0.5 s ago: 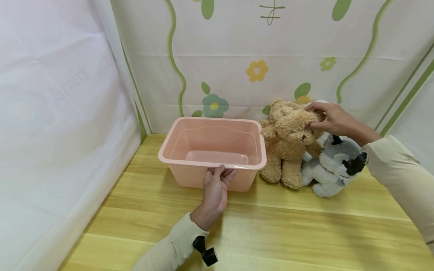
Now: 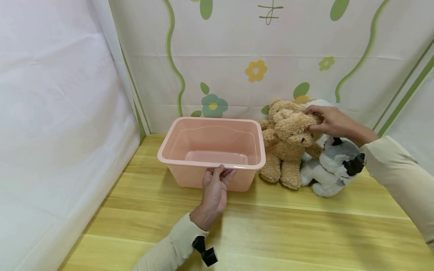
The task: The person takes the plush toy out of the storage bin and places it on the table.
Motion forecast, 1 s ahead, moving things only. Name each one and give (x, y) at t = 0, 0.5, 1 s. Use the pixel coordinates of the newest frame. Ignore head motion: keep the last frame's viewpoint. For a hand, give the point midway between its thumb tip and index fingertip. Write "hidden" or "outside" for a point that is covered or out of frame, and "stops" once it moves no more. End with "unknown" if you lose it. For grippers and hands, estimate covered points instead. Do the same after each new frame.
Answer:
right hand: (307, 121) (297, 123) (295, 121)

